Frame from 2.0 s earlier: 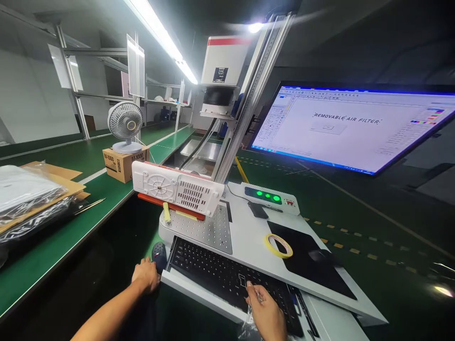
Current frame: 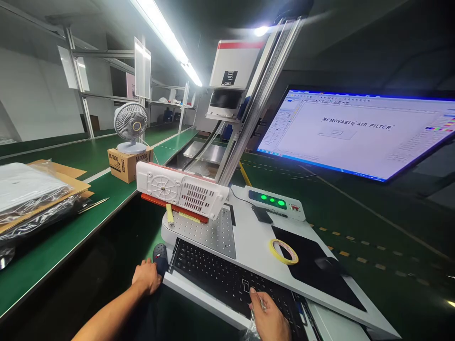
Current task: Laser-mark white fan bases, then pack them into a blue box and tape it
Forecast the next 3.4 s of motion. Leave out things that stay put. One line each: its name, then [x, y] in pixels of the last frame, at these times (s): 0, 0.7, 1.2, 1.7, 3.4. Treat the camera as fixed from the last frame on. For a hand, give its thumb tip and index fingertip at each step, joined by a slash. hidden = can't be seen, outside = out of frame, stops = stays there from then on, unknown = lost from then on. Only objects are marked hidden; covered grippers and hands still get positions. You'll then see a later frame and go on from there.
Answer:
white plastic fan base: [182, 190] [182, 190] [182, 190] [182, 190] [197, 263]
clear plastic bag: [252, 332] [251, 330] [251, 334] [263, 298] outside
left hand: [158, 275]/[155, 271] [158, 276]/[155, 272] [153, 273]/[154, 270] [137, 201]/[131, 197] [127, 230]/[125, 221]
right hand: [251, 288]/[251, 302] [251, 288]/[250, 301] [251, 287]/[251, 300] [237, 235]/[242, 237] [298, 320]/[292, 300]

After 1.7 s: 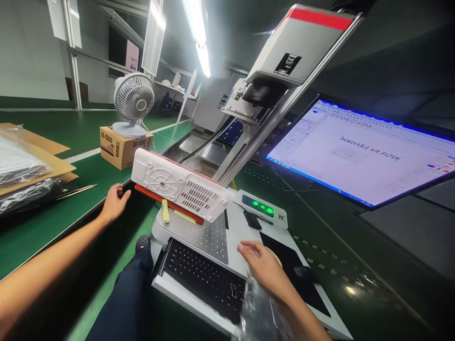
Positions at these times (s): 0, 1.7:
white plastic fan base: [181, 187] [209, 283]
clear plastic bag: [259, 311] outside
left hand: [129, 192]/[122, 185] [122, 234]/[119, 219]
right hand: [239, 243]/[240, 243] outside/[313, 334]

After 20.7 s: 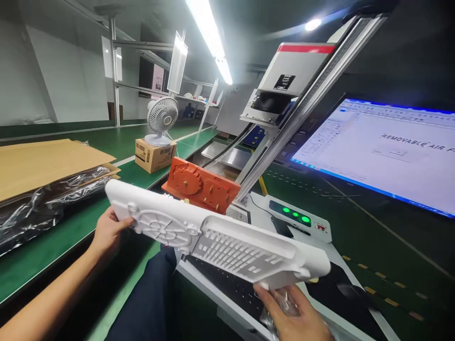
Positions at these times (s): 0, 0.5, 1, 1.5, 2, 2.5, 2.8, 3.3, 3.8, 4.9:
white plastic fan base: [206, 237] [210, 193] [210, 194] [210, 192] [206, 191] stops
clear plastic bag: [283, 309] [280, 261] [273, 251] [273, 245] [277, 249] [275, 249] [274, 246] [274, 247] [273, 245] [284, 241]
left hand: [135, 217]/[128, 206] [168, 177]/[161, 169] [172, 179]/[165, 171] [173, 178]/[166, 169] [185, 165]/[183, 158] [192, 162]/[188, 163] stops
right hand: [256, 275]/[263, 280] [239, 221]/[242, 230] [237, 218]/[241, 223] [238, 212]/[240, 219] [238, 209]/[243, 213] [242, 205]/[245, 207] [242, 205]/[245, 206] [241, 205]/[244, 207] [241, 205]/[244, 207] [243, 196]/[245, 189]

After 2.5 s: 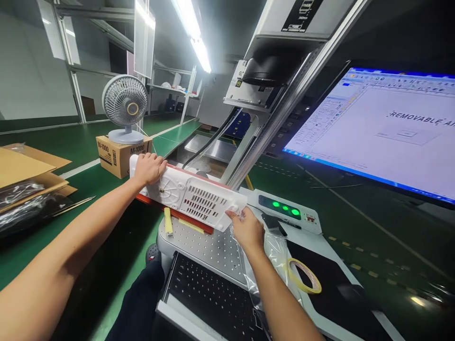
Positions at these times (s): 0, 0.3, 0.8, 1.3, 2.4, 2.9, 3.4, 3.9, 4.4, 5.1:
clear plastic bag: [274, 265] [272, 262] [272, 263] [271, 259] [285, 259] [285, 320] outside outside outside outside
left hand: [166, 162]/[162, 164] [166, 162]/[163, 164] [165, 162]/[161, 164] [165, 162]/[160, 164] [165, 163]/[160, 164] [153, 184]/[151, 172] [140, 306]/[143, 289] [145, 313]/[145, 302] [146, 312]/[146, 302] [151, 293]/[146, 291]
right hand: [230, 210]/[234, 211] [230, 210]/[234, 211] [229, 210]/[233, 211] [229, 211]/[232, 211] [231, 200]/[233, 191] unknown

